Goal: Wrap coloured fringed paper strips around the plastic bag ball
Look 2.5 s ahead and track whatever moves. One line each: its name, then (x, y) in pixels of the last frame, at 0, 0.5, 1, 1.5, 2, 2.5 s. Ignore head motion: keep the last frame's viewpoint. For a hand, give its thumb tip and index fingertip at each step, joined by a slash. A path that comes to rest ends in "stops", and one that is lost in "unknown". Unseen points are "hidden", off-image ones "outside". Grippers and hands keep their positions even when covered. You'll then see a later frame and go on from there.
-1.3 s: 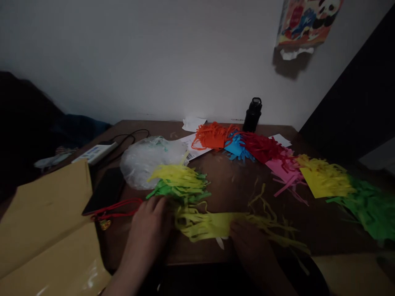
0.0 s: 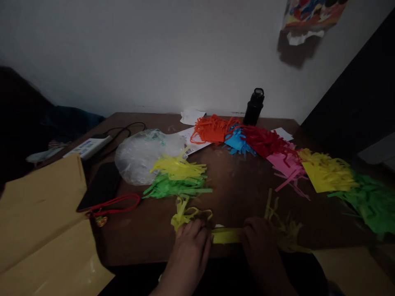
yellow fringed paper strip: (226, 236) (226, 237) (225, 248) stops
left hand: (209, 235)/(213, 239) (214, 240)/(225, 235) (211, 253)/(218, 256) (213, 249)/(223, 250) (212, 252)/(217, 257) (210, 248)/(220, 246)
right hand: (245, 228)/(242, 238) (243, 239)/(231, 237) (242, 250)/(235, 253) (245, 248)/(234, 249) (243, 250)/(237, 256) (242, 241)/(236, 247)

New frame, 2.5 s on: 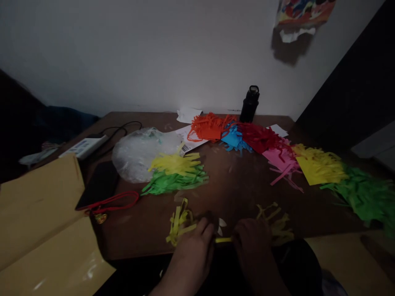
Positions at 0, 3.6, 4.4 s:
yellow fringed paper strip: (223, 240) (214, 218) (217, 229)
left hand: (208, 239)/(217, 237) (198, 225)/(204, 226) (204, 239)/(206, 252)
right hand: (238, 231)/(233, 238) (208, 244)/(208, 225) (217, 249)/(215, 247)

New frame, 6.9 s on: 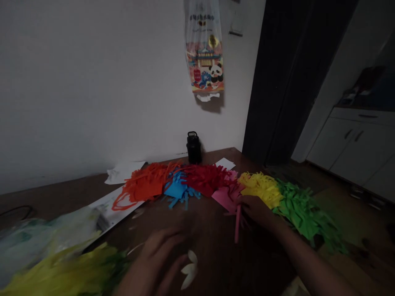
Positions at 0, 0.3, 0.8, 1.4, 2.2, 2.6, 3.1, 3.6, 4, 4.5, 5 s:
left hand: (190, 250)/(197, 233) (234, 218)/(236, 217) (227, 218)/(232, 219) (226, 216)/(230, 219) (227, 214)/(228, 217) (226, 216)/(229, 217) (225, 216)/(229, 217) (225, 216)/(229, 217) (224, 216)/(229, 217) (227, 213)/(228, 213) (225, 209)/(226, 212)
right hand: (242, 205)/(236, 207) (258, 191)/(255, 197) (231, 212)/(228, 216) (232, 209)/(230, 213) (232, 209)/(228, 209) (233, 212)/(231, 213) (232, 212)/(231, 214) (232, 213)/(231, 214) (232, 212)/(231, 214) (229, 205)/(229, 207) (229, 204)/(222, 201)

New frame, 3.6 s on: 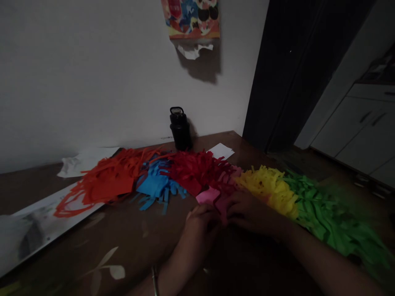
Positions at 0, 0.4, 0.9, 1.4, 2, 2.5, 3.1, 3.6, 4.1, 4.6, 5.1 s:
pink fringed paper strip: (209, 197) (209, 196) (208, 196) (207, 195) (204, 191) (206, 190) (205, 194) (243, 155) (301, 98) outside hidden
stack of pink fringed paper: (219, 202) (219, 202) (218, 202) (213, 198) (212, 208) (220, 224) (218, 222) (224, 201) (216, 186) (207, 202) (196, 222)
left hand: (218, 225)/(223, 226) (217, 225)/(224, 226) (221, 222)/(222, 222) (217, 218)/(220, 223) (211, 215)/(210, 199) (200, 211)/(207, 202) (207, 214)/(210, 215) (218, 226)/(220, 230) (208, 193)/(213, 197) outside/(119, 229) unknown
right hand: (228, 221)/(227, 222) (228, 220)/(227, 223) (224, 213)/(224, 215) (224, 212)/(214, 207) (214, 206)/(211, 203) (212, 191)/(215, 194) (208, 186)/(209, 185) (251, 122)/(256, 126) (359, 48)/(323, 67) unknown

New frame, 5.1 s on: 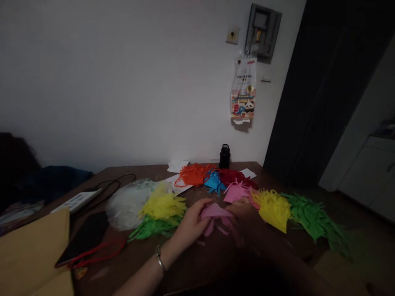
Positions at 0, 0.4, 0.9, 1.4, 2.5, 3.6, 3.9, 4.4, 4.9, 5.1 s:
pink fringed paper strip: (216, 213) (212, 229) (209, 218) (206, 214) (197, 252) (202, 250) (201, 255) (204, 256) (204, 260) (204, 260)
left hand: (210, 219)/(214, 201) (203, 258)/(210, 248) (195, 230)/(198, 234) (182, 232)/(188, 221) (178, 265)/(192, 255) (189, 267)/(196, 267) (186, 289)/(196, 275) (193, 277)/(199, 278) (187, 263)/(190, 267) (186, 254)/(187, 259)
right hand: (227, 215)/(225, 217) (231, 217)/(223, 219) (231, 216)/(221, 213) (233, 213)/(225, 209) (214, 249)/(203, 244) (220, 263)/(211, 268) (216, 265)/(210, 277) (216, 267)/(212, 268) (220, 254)/(218, 260) (220, 246)/(219, 253)

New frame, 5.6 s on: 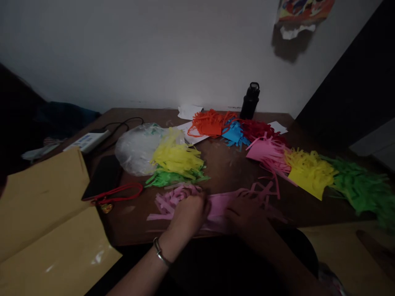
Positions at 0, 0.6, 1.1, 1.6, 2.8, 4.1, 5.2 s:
left hand: (205, 202)/(203, 202) (212, 216)/(215, 216) (201, 206)/(207, 201) (206, 199)/(204, 200) (206, 210)/(212, 204) (209, 210)/(212, 210) (212, 208)/(213, 209)
right hand: (229, 212)/(228, 217) (229, 214)/(226, 216) (239, 200)/(237, 203) (229, 203)/(229, 206) (237, 201)/(238, 204) (232, 205)/(232, 207) (221, 205)/(222, 209)

